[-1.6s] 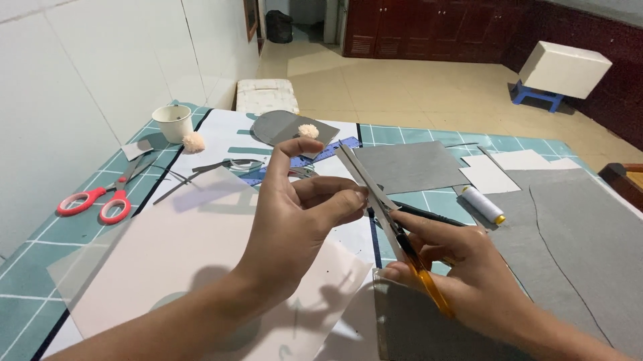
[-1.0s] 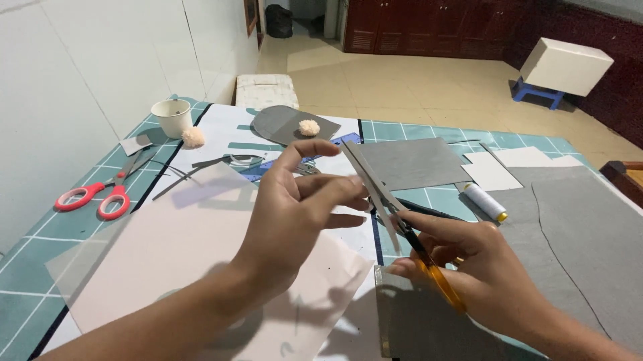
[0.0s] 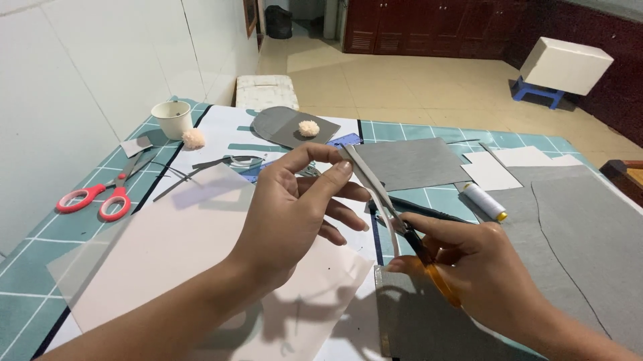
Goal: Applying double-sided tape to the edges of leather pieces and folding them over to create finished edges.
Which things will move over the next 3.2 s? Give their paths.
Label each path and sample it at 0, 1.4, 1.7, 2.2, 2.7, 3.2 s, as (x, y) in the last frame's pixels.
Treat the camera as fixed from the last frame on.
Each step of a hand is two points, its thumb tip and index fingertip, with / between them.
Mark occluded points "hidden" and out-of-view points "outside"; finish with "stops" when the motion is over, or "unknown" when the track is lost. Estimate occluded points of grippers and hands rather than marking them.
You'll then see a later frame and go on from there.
orange-handled scissors: (404, 227) (416, 215) (452, 205) (436, 221) stops
white double-sided tape strip: (392, 233) (363, 181) (342, 147) (414, 207) (433, 246) hidden
white double-sided tape strip: (370, 180) (355, 119) (320, 72) (412, 154) hidden hidden
left hand: (348, 164)/(351, 167) (341, 177)/(328, 114) (319, 146)/(298, 75) (388, 207)/(387, 140) (411, 286)/(461, 189) (368, 216)/(349, 127)
right hand: (396, 269)/(390, 219) (415, 257)/(415, 199) (455, 231)/(459, 206) (474, 191)/(461, 172) (439, 252)/(433, 239) (444, 230)/(436, 240)

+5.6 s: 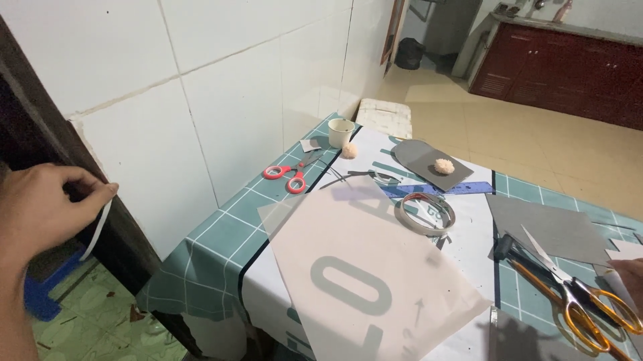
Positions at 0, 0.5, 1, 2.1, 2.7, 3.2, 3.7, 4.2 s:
grey leather rectangle with taped edges: (532, 343) (532, 343) (532, 343) (532, 343) (532, 343) outside (550, 359) outside
white double-sided tape strip: hidden hidden hidden (553, 334) (589, 312) (556, 211) (542, 207) (558, 313)
left hand: (116, 187)/(99, 201) (121, 186)/(95, 200) (90, 178)/(58, 193) (553, 329)/(536, 328) (546, 311)/(533, 307) (504, 221)/(496, 223) (499, 220)/(492, 222) (519, 305)/(506, 306)

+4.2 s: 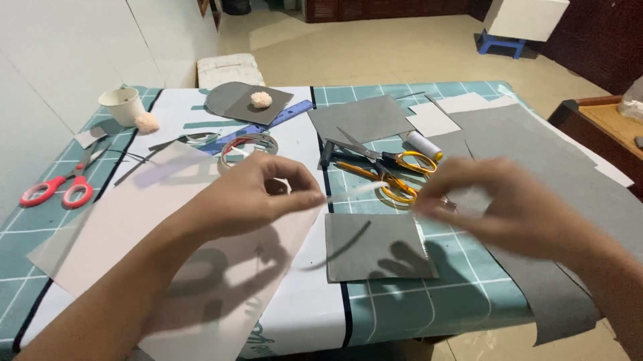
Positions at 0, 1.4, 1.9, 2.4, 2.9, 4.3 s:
white double-sided tape strip: (358, 191) (388, 251) (384, 264) (382, 276) (387, 276) (382, 277)
left hand: (325, 201)/(321, 207) (348, 249)/(338, 258) (347, 264)/(336, 273) (341, 273)/(328, 285) (345, 274)/(333, 287) (340, 273)/(326, 285)
right hand: (423, 215)/(413, 211) (434, 235)/(412, 215) (432, 259)/(435, 272) (422, 268)/(451, 282) (431, 269)/(447, 290) (424, 275)/(450, 290)

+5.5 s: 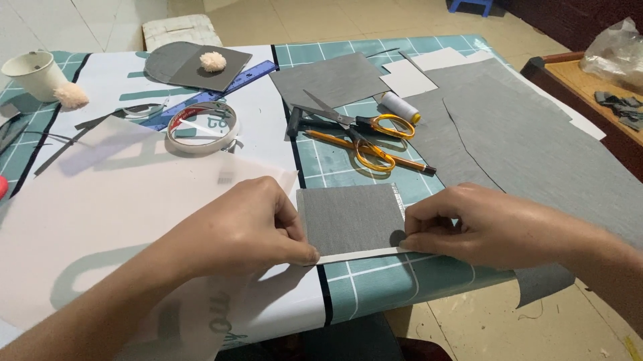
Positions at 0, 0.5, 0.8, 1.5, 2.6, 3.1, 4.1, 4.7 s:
white double-sided tape strip: (360, 255) (360, 256) (360, 255) (359, 253) (357, 252) (359, 252) (346, 252) (318, 261)
left hand: (316, 257)/(300, 267) (315, 259)/(299, 271) (315, 259)/(299, 268) (318, 257)/(302, 264) (315, 254)/(299, 262) (317, 255)/(303, 261) (305, 204)/(277, 233) (299, 185)/(268, 215)
right hand: (403, 247)/(423, 262) (403, 247)/(424, 266) (405, 245)/(414, 262) (400, 244)/(442, 245) (423, 304)/(391, 253) (376, 327)/(344, 257) (336, 338)/(309, 256) (335, 341)/(299, 246)

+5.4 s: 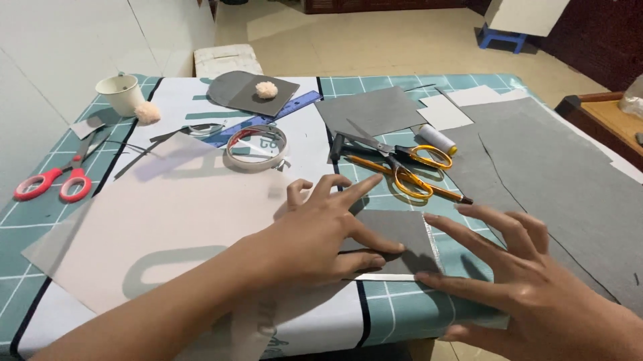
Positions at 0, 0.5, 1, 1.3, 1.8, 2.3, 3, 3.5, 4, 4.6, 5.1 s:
grey leather rectangle with taped edges: (389, 245) (390, 248) (364, 159) (328, 172) (337, 226) (329, 223) (330, 225) (334, 221) (329, 223) (323, 229) (316, 235)
white double-sided tape strip: (390, 277) (388, 282) (349, 195) (297, 161) (312, 198) (307, 196) (308, 198) (313, 193) (318, 176) hidden hidden
thin grey leather offcut strip: (203, 126) (203, 126) (203, 126) (203, 126) (196, 113) (189, 98) (156, 136) (156, 120) (157, 97) stops
left hand: (385, 261)/(406, 252) (378, 264)/(392, 207) (313, 133)/(291, 97) (314, 137)/(316, 127) (241, 129)/(242, 130) (167, 100)/(171, 100) (144, 151)/(152, 136) (181, 98)/(186, 98) (319, 166)/(329, 158) (331, 174)/(341, 171) (327, 168)/(332, 177)
right hand: (449, 336)/(415, 279) (395, 225)/(377, 190) (379, 131)/(385, 127) (363, 152)/(370, 129) (344, 191)/(338, 168) (341, 188)/(340, 166) (337, 188)/(339, 161) (344, 182)/(343, 158) (350, 176)/(342, 172) (347, 196)/(331, 191) (341, 198)/(327, 194)

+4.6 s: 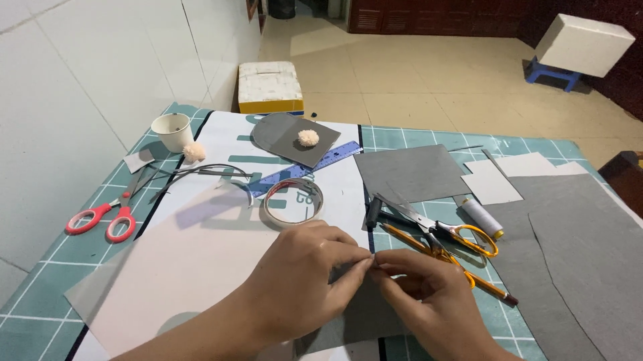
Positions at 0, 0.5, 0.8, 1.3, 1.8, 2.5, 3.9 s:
grey leather rectangle with taped edges: (352, 306) (344, 313) (342, 318) (350, 321) (346, 321) (347, 321) (340, 320)
left hand: (370, 265)/(380, 260) (367, 262)/(371, 268) (365, 265)/(369, 267) (361, 259)/(361, 261) (367, 260)/(369, 264) (369, 265)/(370, 273) (367, 267)/(361, 264)
right hand: (381, 277)/(365, 266) (375, 278)/(360, 268) (368, 283)/(358, 274) (372, 285)/(370, 249) (378, 267)/(362, 262) (374, 271)/(356, 273) (380, 265)/(361, 270)

